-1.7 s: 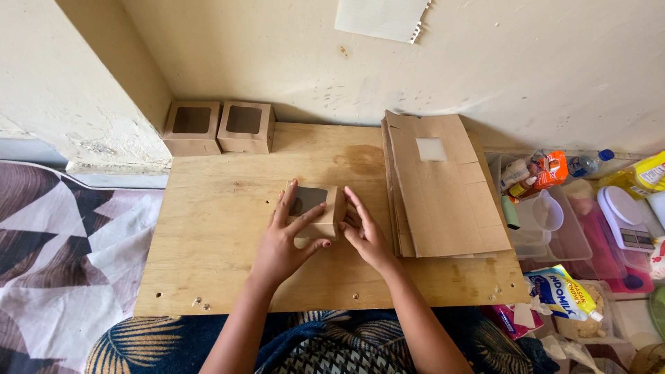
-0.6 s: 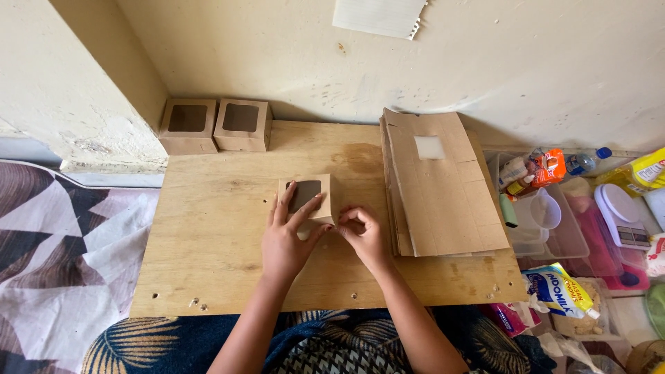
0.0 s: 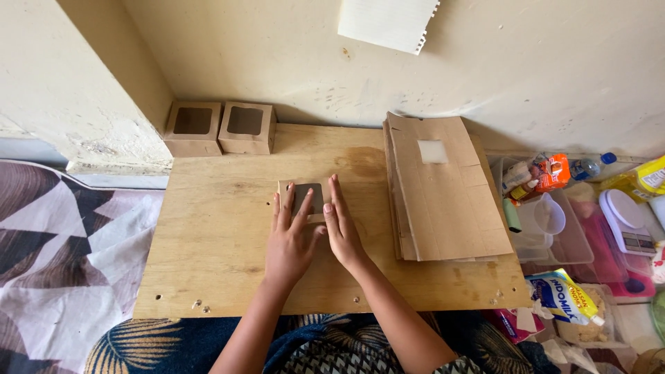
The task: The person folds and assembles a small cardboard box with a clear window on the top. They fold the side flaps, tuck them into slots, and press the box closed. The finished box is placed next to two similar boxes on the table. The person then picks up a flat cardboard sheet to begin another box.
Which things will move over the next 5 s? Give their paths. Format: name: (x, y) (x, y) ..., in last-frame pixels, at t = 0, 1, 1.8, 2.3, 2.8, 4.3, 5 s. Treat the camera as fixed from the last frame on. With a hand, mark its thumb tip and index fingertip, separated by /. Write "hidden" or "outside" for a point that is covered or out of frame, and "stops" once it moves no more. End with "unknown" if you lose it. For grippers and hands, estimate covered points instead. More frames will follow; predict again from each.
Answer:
small brown cardboard box with window: (303, 205) (312, 201) (314, 201) (317, 199) (317, 197) (323, 206) (323, 210)
left hand: (322, 227)/(313, 193) (296, 198)/(283, 176) (314, 227)/(289, 180) (315, 229)/(287, 177) (313, 217)/(289, 177) (312, 235)/(297, 197) (310, 231)/(312, 211)
right hand: (327, 206)/(331, 178) (324, 194)/(340, 167) (315, 230)/(325, 178) (315, 227)/(330, 174) (319, 211)/(341, 168) (340, 203)/(343, 175) (334, 219)/(331, 209)

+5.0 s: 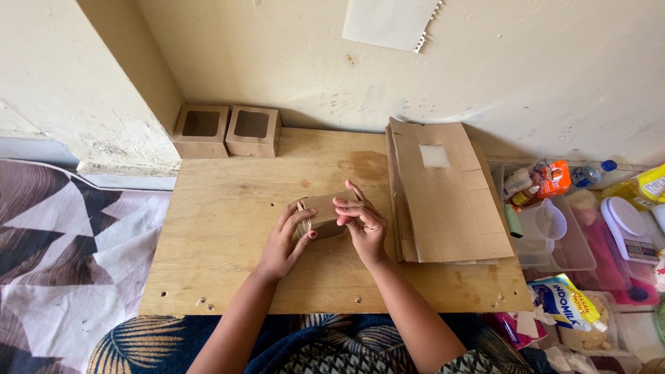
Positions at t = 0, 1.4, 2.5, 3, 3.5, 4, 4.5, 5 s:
small brown cardboard box with window: (325, 214) (326, 215) (320, 202) (317, 200) (317, 197) (318, 195) (311, 183) (303, 144)
left hand: (313, 234)/(315, 215) (312, 231)/(310, 208) (322, 231)/(291, 182) (319, 225)/(293, 181) (314, 223)/(290, 183) (310, 222)/(291, 191) (293, 207)/(288, 188) (282, 174)/(268, 155)
right hand: (336, 222)/(334, 212) (351, 204)/(347, 177) (317, 232)/(322, 202) (331, 224)/(347, 176) (329, 226)/(343, 181) (328, 220)/(346, 180) (325, 205)/(339, 172) (312, 168)/(328, 139)

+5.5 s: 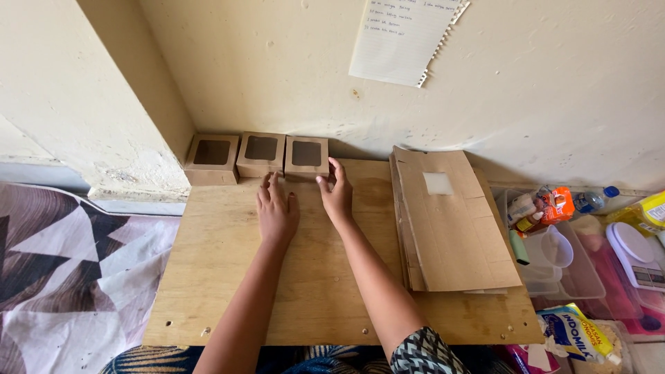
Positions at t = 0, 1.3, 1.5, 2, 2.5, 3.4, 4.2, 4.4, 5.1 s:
small brown cardboard box with window: (306, 158) (309, 158) (310, 158) (308, 157) (311, 157) (327, 152) stops
left hand: (292, 199)/(277, 175) (298, 202)/(288, 181) (278, 196)/(260, 180) (275, 187)/(248, 171) (280, 188)/(252, 172) (329, 216)/(330, 191) (353, 242)/(367, 227) (352, 240)/(366, 225) (389, 221)/(389, 209)
right hand: (319, 180)/(332, 158) (326, 176)/(330, 158) (326, 176)/(332, 161) (325, 177)/(331, 160) (333, 188)/(332, 164) (373, 207)/(374, 177) (421, 230)/(421, 220) (429, 224)/(427, 218) (437, 226)/(440, 225)

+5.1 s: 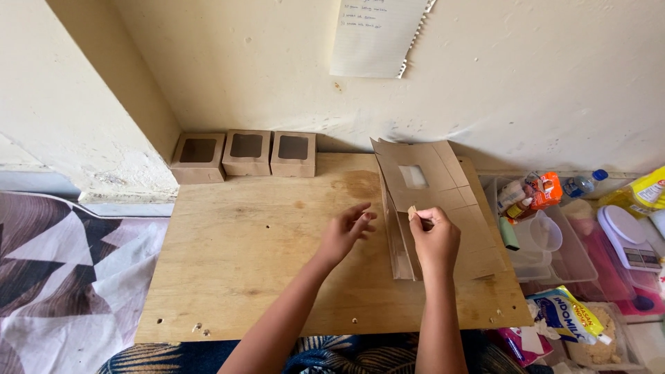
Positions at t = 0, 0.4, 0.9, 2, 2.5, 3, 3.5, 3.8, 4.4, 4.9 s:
flat cardboard sheet with window: (430, 208) (438, 208) (443, 204) (323, 242) (333, 218) (309, 224) (309, 234) stops
left hand: (367, 216)/(368, 205) (397, 202)/(391, 193) (398, 206)/(384, 184) (272, 220)/(271, 210) (306, 242)/(302, 202) (278, 234)/(257, 199) (281, 239)/(282, 216) (281, 236)/(278, 217) (273, 241)/(282, 222) (269, 240)/(283, 221)
right hand: (414, 219)/(418, 218) (415, 216)/(420, 219) (437, 211)/(440, 214) (339, 242)/(340, 221) (345, 248)/(334, 245) (346, 239)/(362, 207) (326, 238)/(330, 209) (309, 252)/(306, 225) stops

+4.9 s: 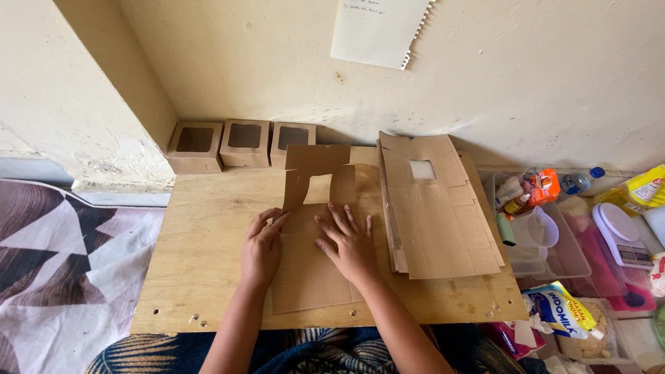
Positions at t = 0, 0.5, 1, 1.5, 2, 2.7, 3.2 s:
flat cardboard sheet with window: (316, 226) (312, 212) (313, 209) (315, 209) (314, 210) (316, 206) (318, 205)
left hand: (275, 232)/(290, 213) (285, 231)/(283, 199) (291, 233)/(290, 210) (277, 238)/(270, 218) (281, 222)/(271, 207) (286, 237)/(290, 211) (322, 284)/(316, 256)
right hand: (316, 242)/(314, 218) (314, 226)/(314, 205) (316, 264)/(315, 236) (316, 261)/(314, 235) (316, 260)/(314, 235) (311, 292)/(314, 255) (323, 273)/(324, 256)

